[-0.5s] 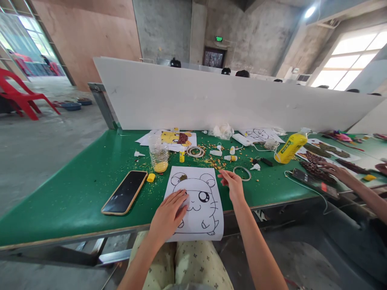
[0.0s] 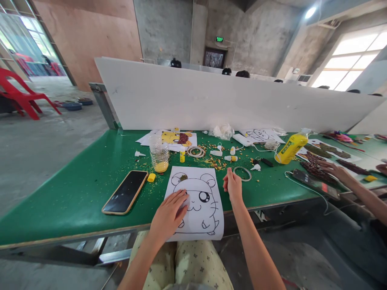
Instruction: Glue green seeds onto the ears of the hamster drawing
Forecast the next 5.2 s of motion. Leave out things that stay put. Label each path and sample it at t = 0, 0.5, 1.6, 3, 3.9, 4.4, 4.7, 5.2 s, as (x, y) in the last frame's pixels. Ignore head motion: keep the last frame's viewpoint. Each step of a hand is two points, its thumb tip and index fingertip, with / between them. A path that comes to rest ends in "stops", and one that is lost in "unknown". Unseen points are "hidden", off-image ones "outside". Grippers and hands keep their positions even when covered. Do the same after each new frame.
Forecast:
white tape roll: (242, 174) (242, 174) (242, 174) (242, 174) (242, 174) (219, 172) (198, 173) (185, 165)
left hand: (187, 206)/(191, 195) (186, 206)/(190, 194) (173, 201)/(169, 195) unknown
right hand: (226, 169)/(223, 177) (211, 179)/(208, 180) (212, 178)/(209, 179) (194, 144)/(191, 143) (240, 162)/(240, 161) (225, 164)/(222, 164) (205, 166)/(203, 164) (190, 165)/(191, 158)

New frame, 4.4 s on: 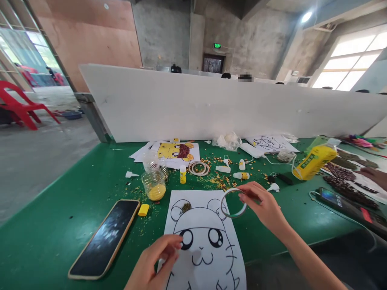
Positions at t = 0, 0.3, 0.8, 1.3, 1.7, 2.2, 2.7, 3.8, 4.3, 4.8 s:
white tape roll: (233, 203) (206, 210) (189, 200) (181, 196) (183, 201) (192, 193) (182, 198) (179, 192) (181, 199) (190, 200)
left hand: (179, 253)/(185, 245) (191, 227)/(190, 202) (183, 197)/(184, 187) (185, 193)/(189, 202) (178, 189)/(177, 185) (185, 203)/(188, 203) (190, 210)/(189, 211) (181, 203)/(181, 208) (189, 205)/(183, 213) (200, 204)/(197, 212)
right hand: (242, 195)/(237, 193) (216, 201)/(214, 197) (196, 208)/(197, 194) (189, 206)/(179, 201) (192, 193)/(189, 198) (199, 184)/(195, 189) (191, 206)/(186, 197) (201, 189)/(203, 186) (206, 188)/(211, 182) (214, 194)/(217, 189)

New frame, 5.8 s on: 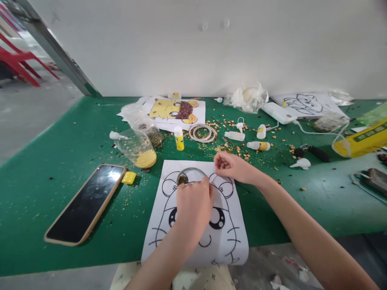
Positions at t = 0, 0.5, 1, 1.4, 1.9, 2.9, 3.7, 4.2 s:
white tape roll: (193, 179) (194, 178) (193, 179) (195, 177) (204, 185) (175, 172) stops
short white tape strip: hidden hidden hidden (221, 180) (237, 193) (217, 178) (213, 178) (213, 177)
left hand: (208, 185)/(206, 190) (208, 185)/(206, 190) (207, 182)/(205, 191) (210, 178)/(202, 192) (223, 190)/(214, 209) (205, 199)/(216, 191) stops
right hand: (217, 173)/(218, 168) (216, 172)/(218, 167) (217, 172)/(219, 167) (231, 184)/(236, 172) (250, 198)/(248, 180) (217, 170)/(221, 165) (214, 169)/(218, 165) (214, 176)/(218, 165)

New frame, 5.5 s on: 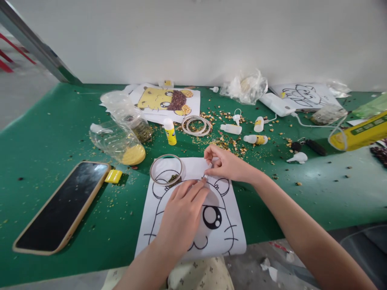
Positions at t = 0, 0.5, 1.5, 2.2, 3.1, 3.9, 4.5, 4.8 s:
left hand: (198, 199)/(211, 191) (198, 198)/(211, 181) (196, 203)/(210, 185) (196, 200)/(205, 191) (195, 199)/(205, 189) (198, 203)/(207, 190) (195, 200)/(203, 191) (195, 201)/(201, 195)
right hand: (207, 174)/(208, 160) (208, 167)/(210, 159) (209, 168)/(214, 161) (210, 170)/(215, 164) (209, 162)/(218, 159) (212, 160)/(220, 157) (211, 163)/(220, 158) (211, 167)/(220, 158)

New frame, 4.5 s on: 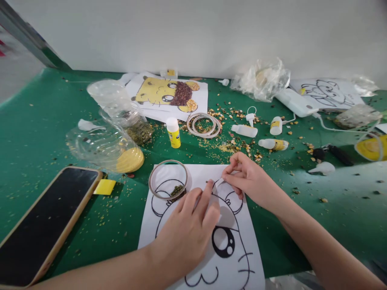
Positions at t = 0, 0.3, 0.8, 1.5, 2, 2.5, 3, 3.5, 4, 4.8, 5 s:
left hand: (203, 219)/(212, 207) (203, 220)/(210, 212) (205, 221)/(210, 211) (205, 223)/(211, 211) (207, 221)/(213, 209) (210, 222)/(213, 210) (211, 223)/(216, 204) (211, 224)/(217, 203) stops
right hand: (223, 175)/(234, 168) (223, 179)/(234, 168) (223, 180)/(234, 168) (223, 178)/(234, 169) (225, 179)/(236, 169) (223, 181)/(232, 171) (226, 179)/(237, 171) (224, 180)/(233, 176) stops

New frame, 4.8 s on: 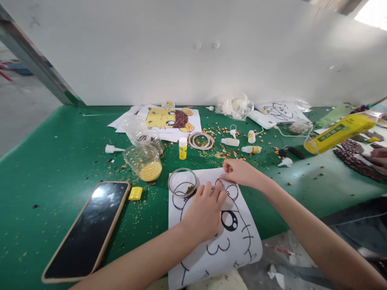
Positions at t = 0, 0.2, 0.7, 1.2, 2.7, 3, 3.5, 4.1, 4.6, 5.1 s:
right hand: (223, 176)/(228, 173) (222, 178)/(228, 174) (223, 177)/(229, 172) (228, 178)/(223, 179) (229, 177)/(229, 182) (233, 177)/(235, 180) (226, 176)/(228, 179) (227, 177)/(228, 179) (227, 177)/(227, 180) (228, 179)/(227, 171)

